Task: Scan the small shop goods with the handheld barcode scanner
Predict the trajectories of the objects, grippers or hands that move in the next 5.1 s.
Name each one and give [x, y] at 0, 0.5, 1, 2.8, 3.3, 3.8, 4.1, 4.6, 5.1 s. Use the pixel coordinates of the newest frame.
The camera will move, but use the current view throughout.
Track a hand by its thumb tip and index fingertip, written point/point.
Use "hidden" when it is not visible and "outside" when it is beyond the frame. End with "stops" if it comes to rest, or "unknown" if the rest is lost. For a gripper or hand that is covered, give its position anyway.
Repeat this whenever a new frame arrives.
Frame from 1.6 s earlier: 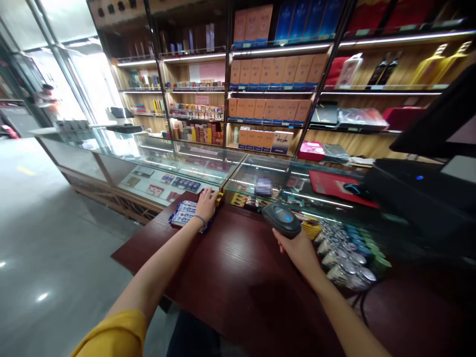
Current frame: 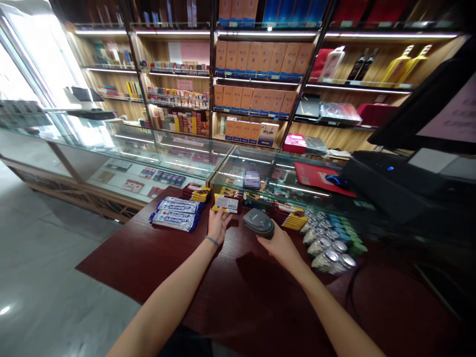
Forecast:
black handheld barcode scanner: [259, 224] [283, 209] [342, 203] [304, 209] [255, 222] [259, 220] [267, 218] [253, 225] [261, 218]
small yellow and dark red box: [226, 203] [235, 203] [283, 198] hidden [295, 211] stops
small yellow and dark red box: [197, 188] [197, 188] [197, 188] [197, 188] [202, 190] [203, 192] [218, 193] [225, 205] [225, 205]
left hand: [223, 205]/[220, 206] [231, 207]/[225, 204] [263, 206]/[265, 199] [224, 196]/[227, 193] [195, 200]/[203, 189] [201, 197]/[205, 194] [212, 196]/[210, 193] [222, 209]/[219, 207] [226, 209]/[219, 206]
right hand: [257, 236]/[258, 225] [278, 221]/[281, 208] [327, 211]/[331, 208] [292, 215]/[297, 225] [250, 233]/[251, 224] [252, 230]/[254, 222] [258, 227]/[263, 215] [253, 238]/[254, 225] [260, 232]/[263, 221]

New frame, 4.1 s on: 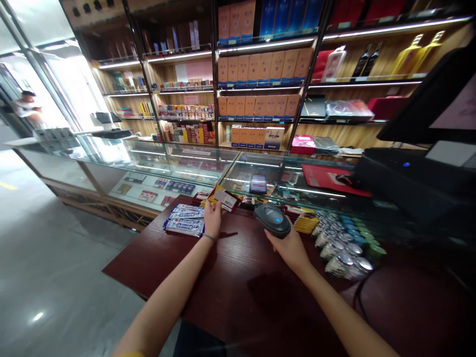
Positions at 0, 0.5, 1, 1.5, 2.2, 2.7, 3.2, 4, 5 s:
black handheld barcode scanner: [273, 221] [261, 229] [268, 222] [325, 204] [425, 207] [425, 207] [345, 220] [258, 234] [266, 230]
small yellow and dark red box: [225, 199] [232, 211] [233, 210] [260, 205] [307, 212] [309, 212] [305, 213] stops
blue and white snack stick packet: [183, 230] [183, 230] [183, 230] [183, 230] [183, 230] [183, 230] [183, 230] [185, 229] [210, 216]
left hand: [219, 202]/[217, 199] [230, 214]/[227, 213] [234, 214]/[227, 211] [258, 206]/[256, 203] [303, 221]/[311, 217] [302, 219]/[309, 214] [295, 224]/[303, 211] [188, 233]/[192, 219] [212, 217]/[210, 211]
right hand: [265, 230]/[270, 219] [262, 242]/[262, 229] [267, 236]/[270, 225] [314, 212]/[319, 206] [393, 208]/[401, 219] [394, 208]/[404, 218] unknown

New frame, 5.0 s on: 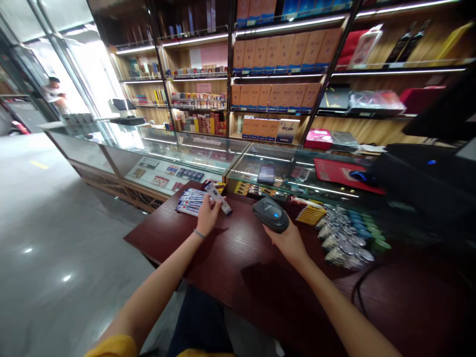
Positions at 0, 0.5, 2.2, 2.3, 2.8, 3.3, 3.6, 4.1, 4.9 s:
black handheld barcode scanner: [271, 215] hidden [406, 203] [421, 205] [429, 205] [338, 204] [301, 204] [256, 225] [268, 216]
blue and white snack stick packet: [219, 199] [244, 200] [303, 225] [305, 225] [306, 224] [296, 223] stops
blue and white snack stick packet: hidden [194, 212] [194, 212] [194, 212] [194, 212] [194, 212] [194, 212] [193, 213] [220, 202]
left hand: [221, 201]/[219, 196] [247, 199]/[243, 197] [290, 225]/[294, 225] [290, 224]/[295, 224] [289, 224]/[296, 222] [247, 212]/[251, 205] [206, 210]/[211, 204] [194, 215]/[199, 209] [215, 205]/[218, 204]

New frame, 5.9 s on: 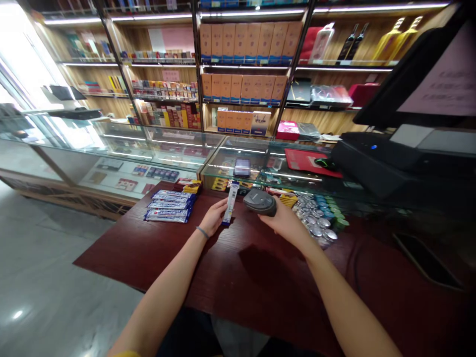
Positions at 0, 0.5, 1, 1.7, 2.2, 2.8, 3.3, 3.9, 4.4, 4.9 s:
black handheld barcode scanner: [260, 203] [307, 187] [355, 182] [355, 182] [299, 190] [237, 215] [234, 221] [258, 216] [268, 217] [305, 206]
blue and white snack stick packet: [231, 203] [266, 212] [280, 214] [280, 214] [271, 214] stops
blue and white snack stick packet: [165, 218] [165, 218] [165, 218] [165, 218] [165, 218] [165, 218] [168, 218] [222, 203] [234, 203] [255, 205]
left hand: [231, 204]/[232, 198] [254, 218]/[260, 213] [267, 215]/[274, 213] [267, 214]/[274, 209] [220, 212]/[227, 203] [166, 217]/[169, 208] [170, 217]/[173, 214] [223, 198]/[224, 200] [234, 201]/[236, 202] [246, 211]/[248, 203]
right hand: [259, 214]/[261, 202] [297, 195]/[302, 185] [337, 189]/[345, 187] [335, 188]/[343, 191] [284, 200]/[292, 208] [233, 229]/[234, 215] [232, 235]/[234, 224] [256, 228]/[260, 215] [267, 228]/[269, 215] [294, 210]/[300, 206]

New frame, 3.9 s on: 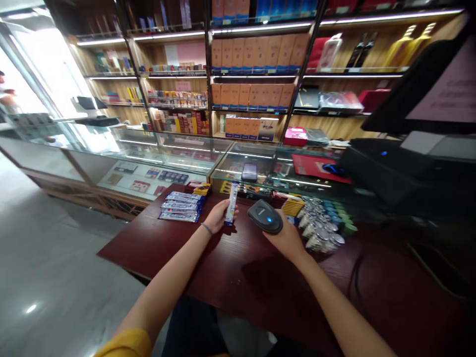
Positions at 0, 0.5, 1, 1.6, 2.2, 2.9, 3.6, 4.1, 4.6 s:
black handheld barcode scanner: [266, 217] [275, 219] [312, 209] [342, 207] [326, 209] [285, 226] [248, 241] [263, 229] [260, 230]
blue and white snack stick packet: [231, 204] [242, 205] [263, 208] [288, 220] [284, 220] [278, 220] stops
blue and white snack stick packet: [178, 217] [178, 217] [178, 217] [178, 217] [178, 217] [178, 217] [184, 217] [219, 205] [233, 208]
left hand: [232, 200]/[233, 202] [242, 203]/[244, 204] [254, 213]/[255, 205] [276, 221]/[280, 221] [267, 220]/[273, 216] [181, 219]/[185, 212] [185, 220]/[186, 219] [218, 200]/[219, 206] [232, 205]/[233, 209]
right hand: [264, 228]/[268, 217] [274, 230]/[276, 217] [301, 213]/[307, 209] [325, 208]/[333, 211] [311, 211]/[313, 221] unknown

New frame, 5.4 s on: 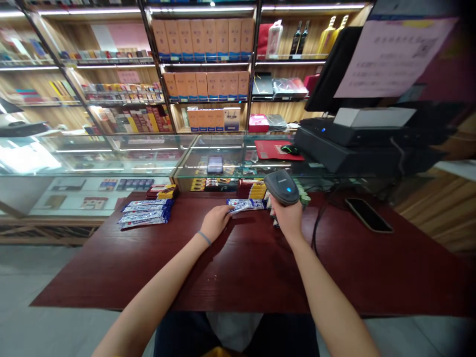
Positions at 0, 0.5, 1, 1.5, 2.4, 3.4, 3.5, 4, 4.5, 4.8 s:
black handheld barcode scanner: [266, 201] [292, 188] [290, 189] [270, 195] [215, 233] [234, 216] [231, 218] [241, 209] [269, 197] [291, 187]
blue and white snack stick packet: [241, 207] [253, 207] [253, 207] [244, 211] [244, 211] [244, 211] [244, 211] hidden hidden hidden
blue and white snack stick packet: [143, 222] [143, 222] [143, 222] [143, 222] [144, 222] [197, 207] [197, 207] [198, 206] [243, 212] [253, 212]
left hand: [230, 214]/[235, 209] [246, 213]/[250, 213] [246, 213]/[251, 209] [222, 215]/[226, 206] [143, 224]/[147, 213] [198, 204]/[199, 203] [198, 207]/[200, 206] [197, 208]/[200, 203] [232, 218]/[239, 214] [248, 217]/[253, 215]

